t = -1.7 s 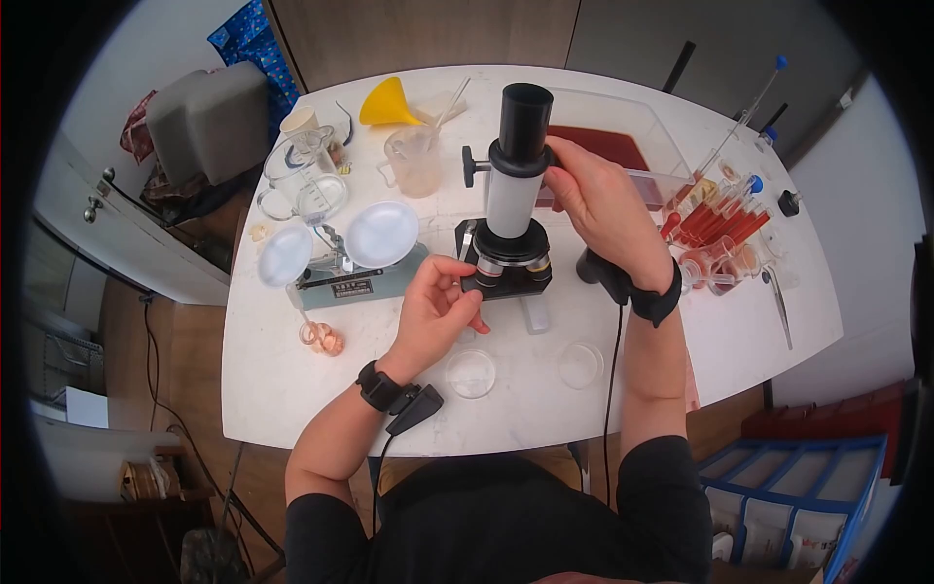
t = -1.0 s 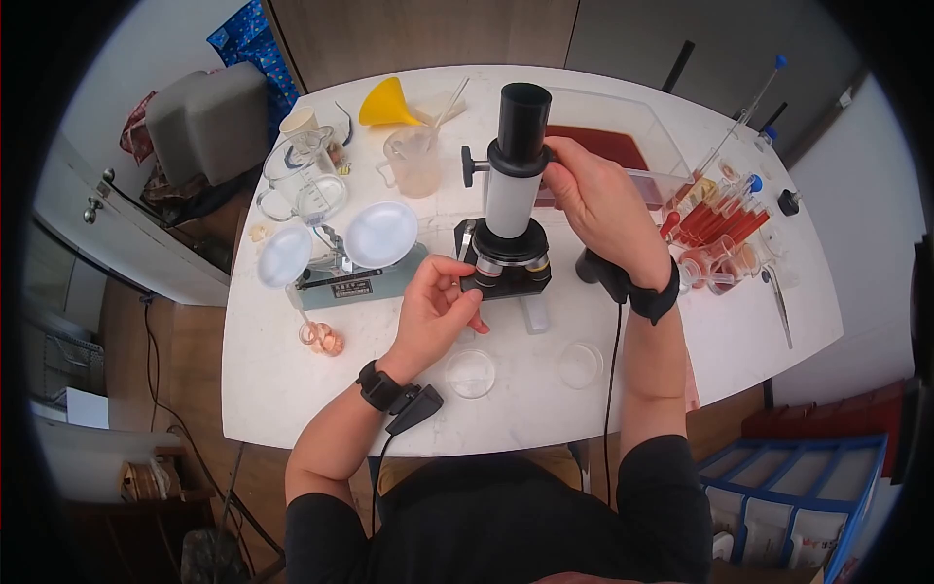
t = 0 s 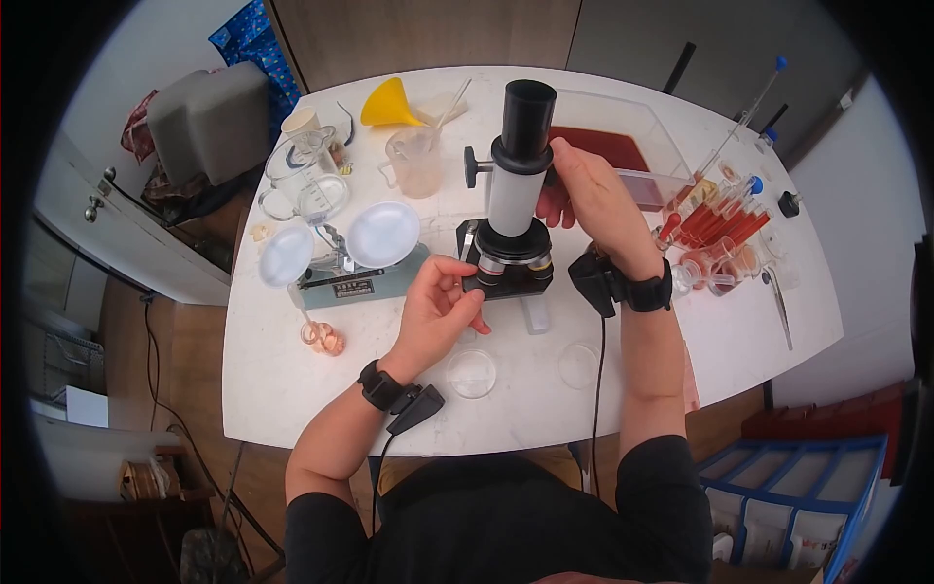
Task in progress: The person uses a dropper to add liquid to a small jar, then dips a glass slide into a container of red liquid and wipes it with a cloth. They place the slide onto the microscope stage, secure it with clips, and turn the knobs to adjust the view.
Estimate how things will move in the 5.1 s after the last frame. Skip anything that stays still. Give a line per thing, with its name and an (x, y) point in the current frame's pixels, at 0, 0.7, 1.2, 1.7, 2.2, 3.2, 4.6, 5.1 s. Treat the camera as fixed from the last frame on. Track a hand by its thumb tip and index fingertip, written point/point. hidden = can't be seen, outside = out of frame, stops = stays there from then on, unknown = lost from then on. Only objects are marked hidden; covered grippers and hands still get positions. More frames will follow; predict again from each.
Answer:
right hand: (555, 138)/(539, 187) (547, 162)/(537, 151) (547, 154)/(533, 169) (549, 140)/(542, 183) (540, 186)/(543, 146) (543, 171)/(536, 155) (646, 207)/(633, 237) (597, 322)/(591, 327)

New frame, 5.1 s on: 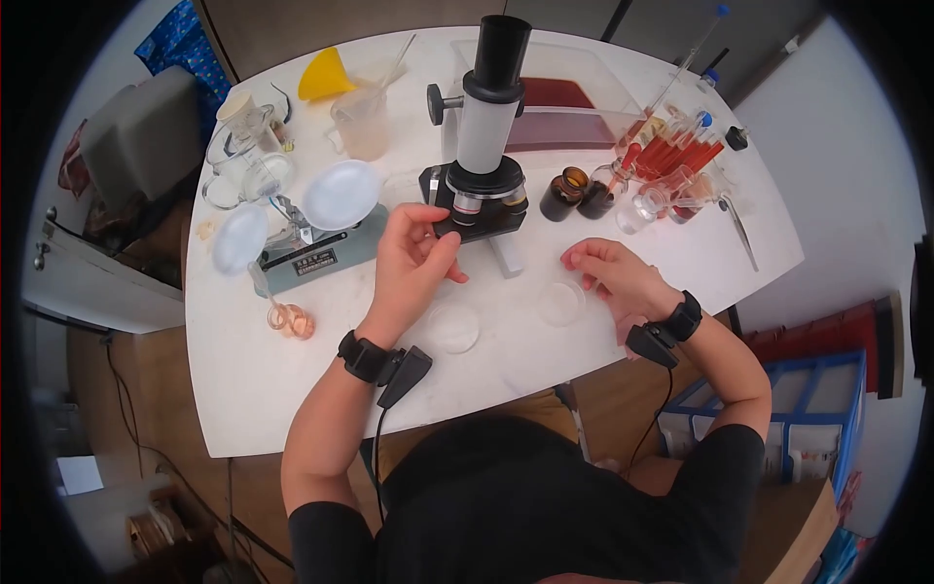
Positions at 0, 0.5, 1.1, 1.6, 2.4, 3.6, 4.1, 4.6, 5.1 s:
clear petri dish: (562, 301) (533, 330) hidden hidden (514, 335) (508, 306) stops
clear glass slide: (563, 292) (539, 306) hidden hidden (435, 332) stops
right hand: (572, 255)/(566, 262) (542, 315)/(535, 305) (492, 349)/(471, 298) (464, 356)/(441, 306) (512, 347)/(496, 308) (547, 196)/(539, 205) (527, 212)/(515, 213) (526, 230)/(515, 234) (526, 232)/(519, 232)

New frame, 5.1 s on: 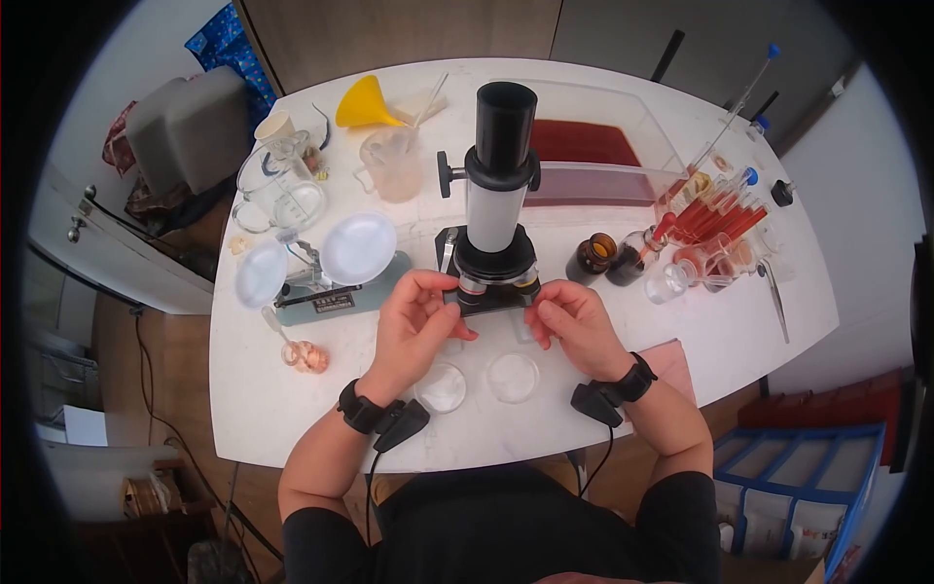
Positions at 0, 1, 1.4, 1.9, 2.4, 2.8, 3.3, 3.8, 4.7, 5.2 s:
right hand: (540, 305)/(534, 303) (540, 308)/(532, 306) (540, 308)/(532, 307) (539, 310)/(531, 307) (540, 312)/(530, 308) (541, 313)/(531, 308) (541, 313)/(531, 309) (538, 314)/(521, 315) (542, 315)/(523, 317) (540, 318)/(526, 322)

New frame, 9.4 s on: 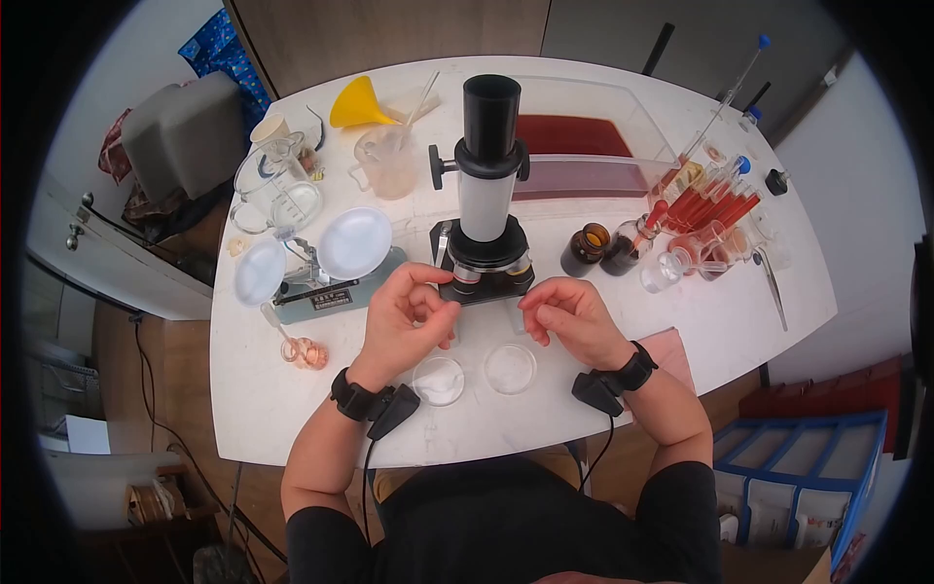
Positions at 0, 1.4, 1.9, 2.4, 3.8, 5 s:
glass slide with orange stain: (490, 298) (494, 300) (490, 287) (496, 290) (502, 302) (525, 363)
left hand: (453, 308)/(447, 280) (459, 312)/(451, 282) (459, 306)/(451, 277) (459, 307)/(453, 276) (461, 311)/(459, 279) (444, 290)/(456, 267)

